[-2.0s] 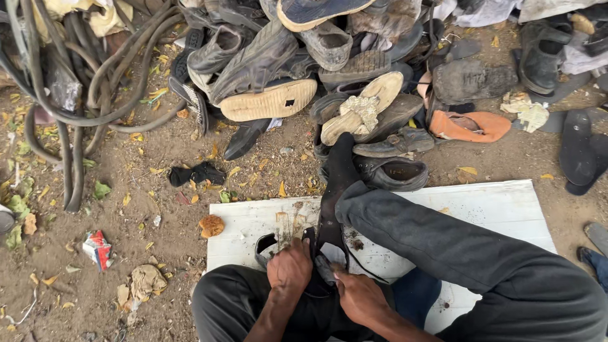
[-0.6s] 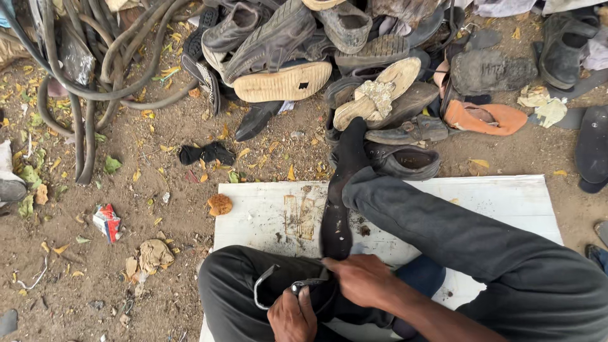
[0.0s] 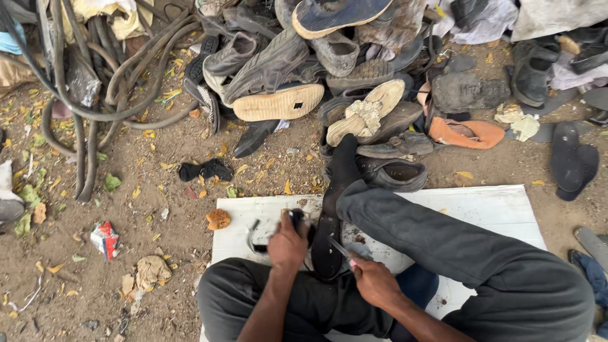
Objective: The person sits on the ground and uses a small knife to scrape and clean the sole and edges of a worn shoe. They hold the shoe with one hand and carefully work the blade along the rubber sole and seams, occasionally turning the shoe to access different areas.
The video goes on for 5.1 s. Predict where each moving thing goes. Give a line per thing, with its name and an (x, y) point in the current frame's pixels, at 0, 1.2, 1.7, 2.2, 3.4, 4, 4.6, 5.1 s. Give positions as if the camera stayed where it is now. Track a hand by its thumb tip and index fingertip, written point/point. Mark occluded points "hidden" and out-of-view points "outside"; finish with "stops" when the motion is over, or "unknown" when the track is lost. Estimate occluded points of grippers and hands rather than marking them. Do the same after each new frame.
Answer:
small knife with pink handle: (344, 253) (349, 259) (334, 255) (339, 245) (373, 236) (353, 256) (330, 242) (345, 234)
black stitched shoe sole: (327, 245) (331, 250) (328, 250) (328, 250) (314, 264) hidden hidden hidden
black shoe upper with grey trim: (277, 233) (298, 244) (312, 158) hidden hidden hidden hidden hidden
small black leather shoe: (255, 138) (255, 138) (255, 138) (255, 138) (255, 138) (255, 138) (260, 180) (301, 233)
left hand: (306, 222)/(283, 211) (318, 238)/(315, 229) (342, 182)/(345, 174) (293, 220)/(297, 214) (298, 260)/(301, 267) (190, 158)/(179, 153) (273, 209)/(257, 197) (292, 225)/(294, 209)
right hand: (355, 268)/(351, 254) (356, 269)/(348, 255) (352, 274)/(349, 257) (357, 270)/(361, 259) (360, 257)/(357, 252) (344, 264)/(344, 259) (333, 262)/(333, 256) (359, 250)/(357, 257)

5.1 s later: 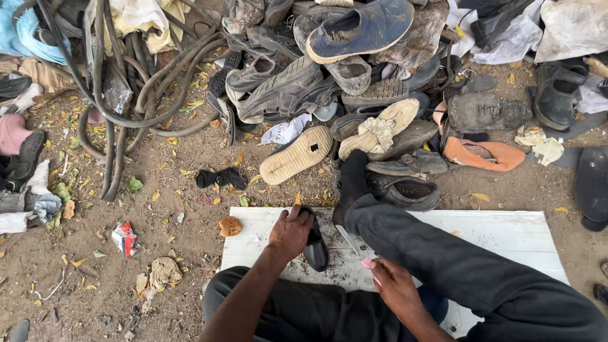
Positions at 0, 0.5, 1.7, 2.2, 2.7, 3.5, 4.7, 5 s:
small knife with pink handle: (356, 248) (344, 261) (331, 253) (323, 256) (318, 251) (306, 261) (356, 281) (353, 272)
small black leather shoe: (313, 243) (317, 236) (322, 229) (318, 229) (320, 229) (315, 232) (348, 246) (349, 247)
left hand: (304, 235)/(307, 219) (319, 246)/(312, 241) (314, 238)/(307, 238) (313, 237)/(308, 238) (312, 236)/(307, 236) (310, 231)/(307, 230) (354, 253)/(346, 255) (355, 254)/(354, 257)
right hand: (369, 266)/(367, 272) (354, 278)/(356, 265) (335, 272)/(337, 258) (330, 269)/(323, 267) (319, 269)/(314, 271) (308, 273)/(302, 273) (358, 289)/(356, 288) (356, 282)/(356, 281)

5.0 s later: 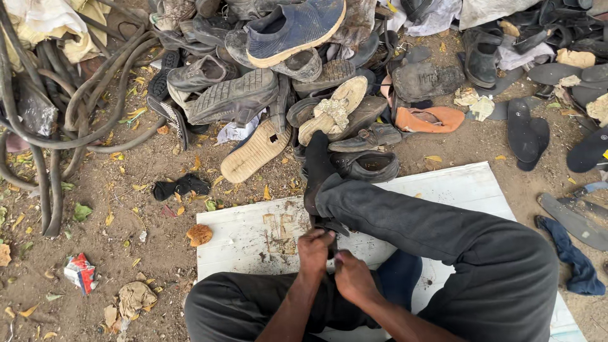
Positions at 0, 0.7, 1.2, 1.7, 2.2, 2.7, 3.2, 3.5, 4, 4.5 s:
small knife with pink handle: (336, 254) (342, 254) (346, 255) (348, 254) (344, 256) (357, 256) (319, 221) (320, 239) (313, 240) (320, 257)
small black leather shoe: (329, 231) (340, 236) (338, 234) (346, 228) (349, 234) (332, 226) (304, 221) (301, 221) (302, 221) (302, 227)
left hand: (336, 237)/(335, 240) (343, 228)/(339, 233) (338, 223)/(334, 231) (337, 215)/(335, 218) (345, 227)/(346, 224) (340, 251)/(338, 246) (311, 223)/(308, 222) (308, 221)/(307, 218) (302, 220)/(300, 216) (299, 219)/(296, 216)
right hand: (341, 263)/(341, 262) (351, 255)/(351, 253) (347, 265)/(349, 262) (346, 266)/(346, 259) (343, 260)/(345, 255) (354, 260)/(354, 259) (321, 228)/(320, 225) (322, 244)/(323, 241) (319, 252)/(319, 246) (320, 263)/(321, 255)

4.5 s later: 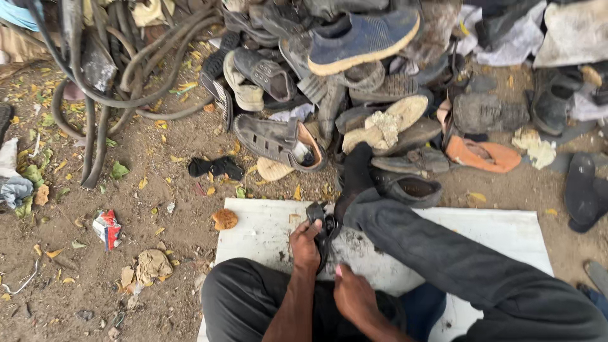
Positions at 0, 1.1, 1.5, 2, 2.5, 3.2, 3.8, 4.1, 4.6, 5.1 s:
small knife with pink handle: (335, 262) (346, 233) (340, 236) (344, 250) (348, 266) (350, 282) (341, 236) (323, 233) (319, 229) hidden
small black leather shoe: (322, 229) (328, 215) (323, 215) (328, 217) (329, 223) (340, 233) (326, 236) (323, 229) (312, 227) (320, 226)
left hand: (320, 219)/(318, 216) (343, 236)/(336, 233) (332, 232)/(328, 235) (333, 233)/(329, 240) (339, 233)/(338, 236) (329, 231)/(330, 232) (321, 236)/(299, 227) (331, 239)/(298, 223) (319, 240)/(284, 226) (315, 243)/(282, 230)
right hand: (335, 269)/(337, 261) (354, 241)/(351, 235) (349, 243)/(349, 242) (351, 260)/(352, 264) (354, 274)/(354, 277) (345, 289)/(345, 289) (353, 258)/(351, 244) (339, 251)/(335, 243) (336, 245)/(333, 236) (340, 257)/(337, 247)

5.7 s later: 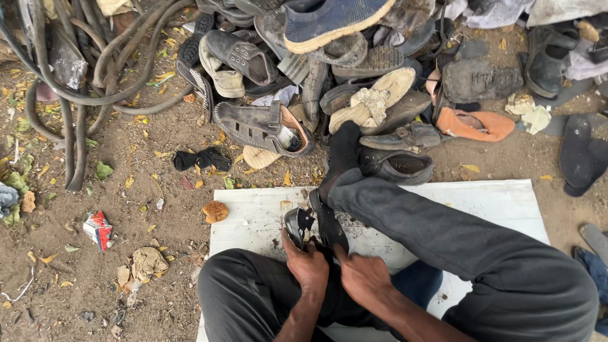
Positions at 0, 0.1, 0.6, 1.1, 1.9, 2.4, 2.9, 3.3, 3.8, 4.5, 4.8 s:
small knife with pink handle: hidden hidden (360, 257) (345, 260) (347, 239) (343, 242) (335, 244) (346, 245) (358, 227) (342, 242) (339, 248)
small black leather shoe: (318, 226) (317, 225) (328, 219) (317, 218) (323, 218) (316, 217) (310, 224) (316, 220) (168, 193) hidden hidden
grey-brown strapped sandal: (263, 129) (263, 129) (263, 129) (263, 129) (263, 129) (263, 129) (263, 129) (263, 129) (263, 129) (273, 143) (309, 205)
left hand: (311, 244)/(283, 231) (308, 244)/(281, 230) (308, 227)/(287, 208) (314, 224)/(312, 209) (325, 226)/(312, 209) (303, 211)/(297, 204) (548, 292)/(543, 202) (315, 216)/(297, 213) (180, 221)/(184, 212) (297, 163)/(293, 167) (321, 219)/(319, 218)
right hand: (348, 267)/(340, 247) (343, 265)/(336, 247) (378, 276)/(373, 270) (351, 269)/(348, 265) (355, 254)/(353, 252) (350, 254)/(349, 243) (351, 261)/(350, 251) (353, 256)/(351, 248) (364, 247)/(363, 234) (353, 251)/(353, 230) (324, 206)/(326, 184)

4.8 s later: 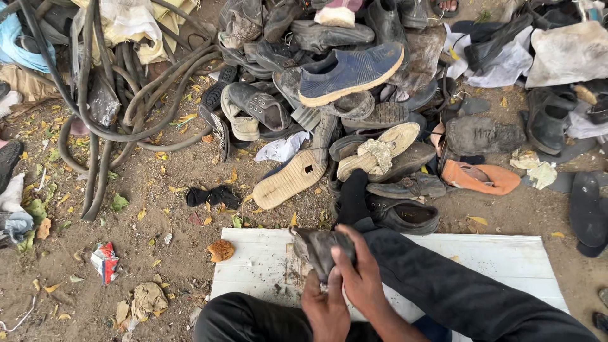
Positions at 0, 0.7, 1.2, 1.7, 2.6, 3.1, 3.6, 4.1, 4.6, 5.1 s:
small knife with pink handle: (349, 296) (338, 327) (338, 327) (338, 327) hidden hidden hidden hidden hidden hidden
grey-brown strapped sandal: (323, 252) (296, 254) (309, 261) (286, 271) (301, 277) (304, 278) (287, 260) (284, 252) (284, 269) (285, 259)
left hand: (333, 266)/(331, 264) (318, 255)/(324, 262) (300, 260)/(309, 265) (242, 255)/(249, 242) (315, 300)/(311, 278) (318, 298)/(313, 276) (299, 266)/(280, 247) (293, 256)/(255, 230) (242, 228)/(243, 227) (285, 248)/(274, 242)
right hand: (337, 253)/(340, 230) (304, 225)/(306, 218) (319, 247)/(319, 226) (371, 281)/(369, 261) (329, 286)/(321, 273) (327, 288)/(318, 261) (310, 267)/(306, 229) (294, 280)/(291, 252) (308, 301)/(323, 281) (302, 277)/(302, 274)

